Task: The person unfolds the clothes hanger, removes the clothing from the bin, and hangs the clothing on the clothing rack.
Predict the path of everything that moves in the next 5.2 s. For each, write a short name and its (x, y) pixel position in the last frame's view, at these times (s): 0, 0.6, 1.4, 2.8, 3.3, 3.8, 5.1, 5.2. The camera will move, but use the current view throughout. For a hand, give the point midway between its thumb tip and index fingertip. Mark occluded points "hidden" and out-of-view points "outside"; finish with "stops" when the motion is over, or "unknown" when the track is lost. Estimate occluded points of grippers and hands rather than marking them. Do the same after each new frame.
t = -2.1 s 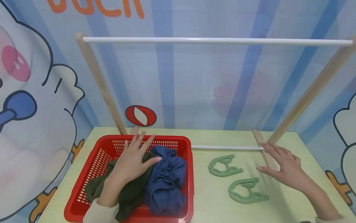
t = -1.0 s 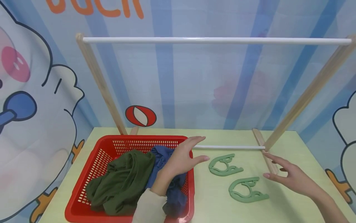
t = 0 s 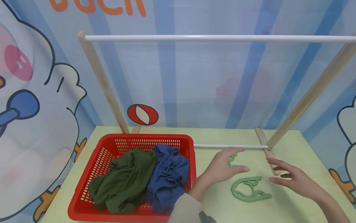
green folding clothes hanger: (250, 190) (250, 190) (250, 190) (249, 190) (248, 190) (250, 188) (264, 168) (264, 165)
left hand: (241, 155) (252, 170) (235, 182) (234, 184) (233, 184) (233, 181) (246, 164) (245, 162)
right hand: (261, 164) (261, 165) (251, 178) (249, 183) (249, 183) (251, 180) (266, 160) (266, 158)

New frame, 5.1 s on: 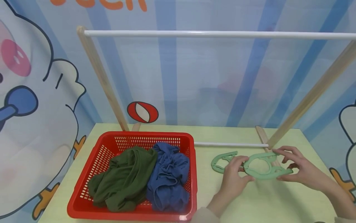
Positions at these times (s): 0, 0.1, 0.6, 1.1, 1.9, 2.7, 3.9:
green folding clothes hanger: (266, 167) (265, 164) (257, 153) (232, 147) (210, 151) (209, 153) (202, 169)
left hand: (246, 163) (246, 161) (238, 149) (215, 143) (195, 146) (194, 149) (199, 140)
right hand: (267, 159) (266, 157) (260, 148) (236, 143) (216, 147) (219, 149) (211, 144)

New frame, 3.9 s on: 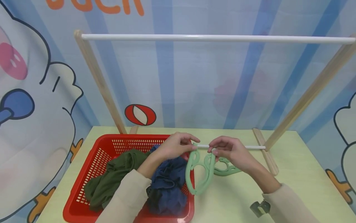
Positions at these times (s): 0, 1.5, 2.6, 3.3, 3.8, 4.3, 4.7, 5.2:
green folding clothes hanger: (200, 172) (203, 150) (200, 144) (201, 143) (200, 145) (198, 144) (196, 143) (190, 143)
left hand: (197, 142) (167, 142) (166, 146) (166, 144) (168, 147) (166, 147) (164, 146) (158, 146)
right hand: (208, 146) (236, 139) (229, 148) (218, 150) (219, 151) (221, 146) (225, 144) (232, 145)

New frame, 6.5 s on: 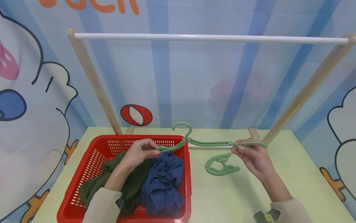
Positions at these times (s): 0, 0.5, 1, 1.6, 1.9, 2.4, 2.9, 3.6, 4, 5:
green folding clothes hanger: (186, 139) (183, 132) (198, 142) (203, 146) (203, 146) (201, 146) (200, 147) (203, 146) (206, 145) (210, 141)
left hand: (160, 148) (155, 141) (165, 146) (169, 148) (171, 146) (174, 148) (175, 150) (174, 146) (165, 142) (158, 141)
right hand: (235, 143) (232, 151) (218, 144) (203, 147) (204, 147) (201, 148) (201, 148) (203, 146) (206, 146) (210, 143)

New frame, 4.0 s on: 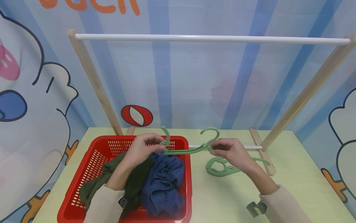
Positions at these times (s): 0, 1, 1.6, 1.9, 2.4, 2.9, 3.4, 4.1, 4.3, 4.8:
green folding clothes hanger: (206, 146) (211, 142) (213, 141) (213, 141) (213, 141) (223, 139) (234, 142) (237, 144) stops
left hand: (166, 142) (158, 142) (160, 138) (160, 138) (160, 136) (156, 140) (161, 157) (157, 168) stops
right hand: (207, 147) (210, 144) (211, 144) (211, 144) (211, 143) (219, 142) (229, 144) (232, 146) stops

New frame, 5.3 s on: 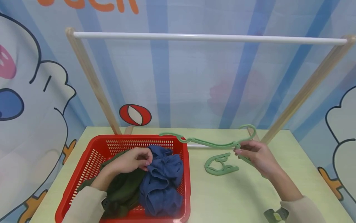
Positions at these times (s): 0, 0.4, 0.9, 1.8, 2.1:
green folding clothes hanger: (236, 144) (237, 143) (238, 143) (242, 139) (239, 142)
left hand: (152, 159) (153, 156) (153, 150) (149, 136) (149, 140)

